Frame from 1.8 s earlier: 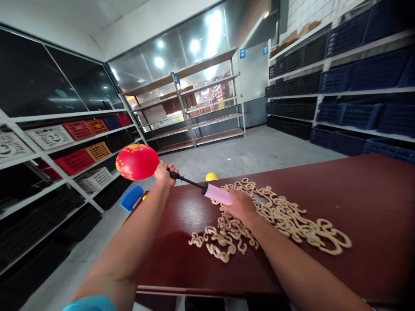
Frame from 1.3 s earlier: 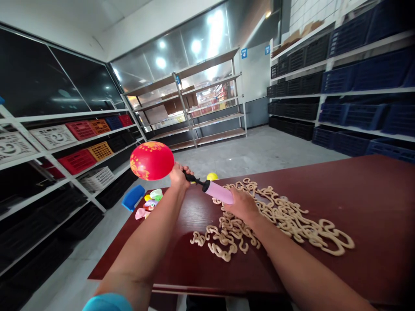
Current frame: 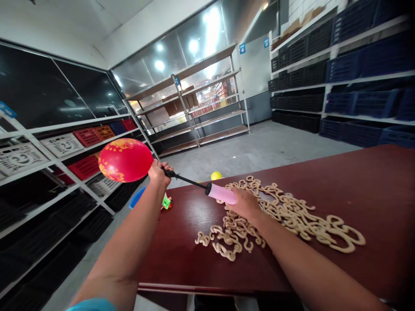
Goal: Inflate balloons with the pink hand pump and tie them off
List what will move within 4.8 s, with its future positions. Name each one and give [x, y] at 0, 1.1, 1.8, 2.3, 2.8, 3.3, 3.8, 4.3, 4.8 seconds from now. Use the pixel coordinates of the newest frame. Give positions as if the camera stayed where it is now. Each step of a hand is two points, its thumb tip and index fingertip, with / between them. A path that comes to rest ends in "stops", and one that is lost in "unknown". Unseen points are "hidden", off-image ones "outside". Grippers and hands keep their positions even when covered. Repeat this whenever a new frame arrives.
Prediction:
red balloon with gold pattern: [125, 161] [133, 162] [120, 159] [155, 167] [117, 161] [154, 169] [116, 164] [155, 171] [120, 161]
left hand: [158, 159]/[158, 166] [165, 160]/[166, 168] [160, 159]/[157, 167] [186, 171]/[186, 179] [157, 163]/[154, 170] [185, 171]/[185, 180] [157, 163]/[155, 170] [187, 175]/[185, 182] [160, 163]/[157, 169]

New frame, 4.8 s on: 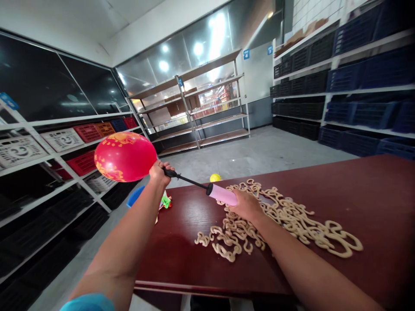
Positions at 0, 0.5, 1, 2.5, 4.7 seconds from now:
red balloon with gold pattern: [125, 157] [156, 169] [124, 155] [156, 176] [193, 179]
pink hand pump: [220, 194] [219, 196] [219, 193] [219, 197] [232, 214]
left hand: [164, 161]/[160, 167] [189, 174]/[188, 181] [165, 162]/[160, 167] [189, 176]/[188, 182] [203, 199]/[198, 195]
right hand: [231, 205]/[231, 192] [229, 207]/[231, 196] [230, 205]/[231, 193] [228, 208]/[232, 196] [195, 208]/[194, 197]

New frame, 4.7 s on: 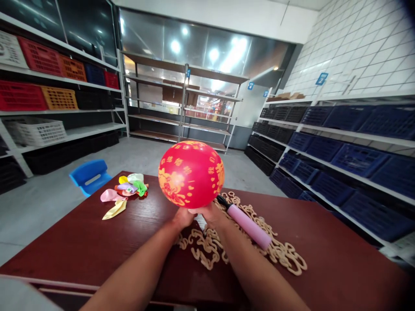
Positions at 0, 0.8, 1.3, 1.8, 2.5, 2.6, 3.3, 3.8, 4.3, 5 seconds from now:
red balloon with gold pattern: [191, 175] [232, 172] [197, 171] [189, 169] [201, 174] [203, 173] [204, 173] [215, 177] [193, 174] [209, 166]
short beige string tie: hidden hidden hidden [196, 204] [202, 199] [202, 199] [199, 198] [178, 185] [188, 192] [189, 193]
left hand: [192, 198]/[188, 193] [204, 198]/[202, 208] [184, 187]/[184, 191] [186, 187]/[188, 192] [199, 196]/[203, 200] [200, 196]/[203, 201] [196, 196]/[196, 202] [196, 194]/[195, 203] [192, 191]/[189, 197] [193, 195]/[189, 198]
right hand: [191, 207]/[188, 194] [206, 194]/[201, 196] [198, 231]/[190, 230] [200, 203]/[200, 204] [205, 196]/[205, 200] [206, 195]/[207, 199] [204, 197]/[204, 195] [176, 174]/[172, 166] [201, 194]/[197, 202] [195, 198]/[193, 200]

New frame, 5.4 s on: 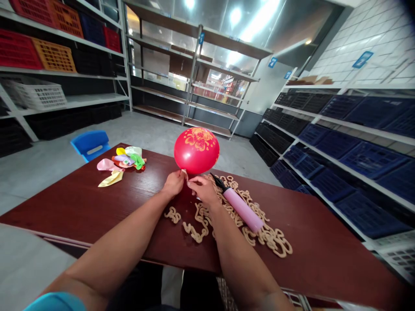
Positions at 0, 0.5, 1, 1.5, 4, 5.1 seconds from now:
red balloon with gold pattern: [196, 150] [198, 154] [195, 154] [195, 156] [188, 157] [230, 148]
short beige string tie: [185, 175] [189, 176] [190, 176] hidden [201, 179] [194, 154]
right hand: [189, 182]/[189, 183] [192, 178]/[192, 179] [192, 179]/[193, 179] [191, 180]/[194, 183] [204, 174]/[203, 177] [188, 186]/[188, 187]

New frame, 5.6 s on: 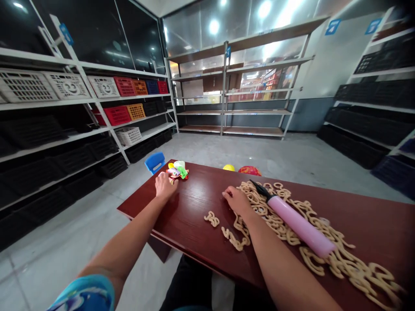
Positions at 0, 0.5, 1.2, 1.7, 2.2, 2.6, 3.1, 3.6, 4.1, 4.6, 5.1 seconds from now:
pink hand pump: [294, 220] [294, 220] [294, 220] [294, 220] [294, 220] [284, 212] [276, 207] [259, 210] [252, 204] [239, 193] [228, 190]
pale yellow balloon: [172, 181] [184, 182] [236, 181] [228, 173] [217, 174] [203, 176] [195, 176] [193, 175] [193, 176] [190, 173] [183, 175]
left hand: [177, 180]/[173, 176] [183, 183]/[180, 184] [220, 177]/[217, 175] [224, 176]/[237, 181] [217, 175]/[223, 174] [218, 179]/[216, 173] [217, 176]/[214, 173] [217, 175]/[213, 173] [218, 175]/[215, 173] [202, 166]/[210, 169] [195, 168]/[199, 174]
right hand: [225, 193]/[225, 195] [224, 190]/[223, 189] [234, 180]/[229, 182] [228, 182]/[223, 175] [229, 181]/[226, 177] [268, 189]/[271, 187] [277, 223]/[281, 207] [261, 226]/[263, 209] [255, 219]/[257, 203] [242, 207]/[242, 190] [233, 201]/[234, 184]

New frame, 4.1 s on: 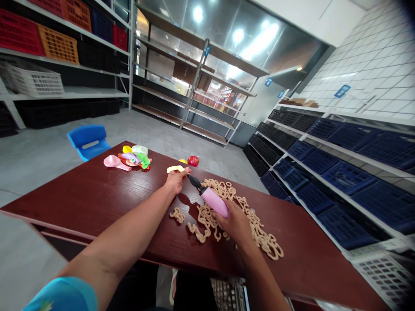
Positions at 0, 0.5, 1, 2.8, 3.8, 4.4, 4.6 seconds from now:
pink hand pump: [213, 200] [205, 189] [194, 186] hidden [202, 177] stops
pale yellow balloon: [175, 169] [175, 167] [159, 169] [193, 117] [184, 96] [186, 110] [171, 77]
left hand: [189, 170]/[186, 168] [175, 159]/[182, 163] [164, 159]/[168, 167] [204, 123]/[202, 136] [199, 105]/[196, 118] [202, 119]/[198, 133] [192, 97]/[187, 110]
right hand: [218, 213]/[221, 199] [209, 202]/[211, 188] [200, 197]/[203, 181] unknown

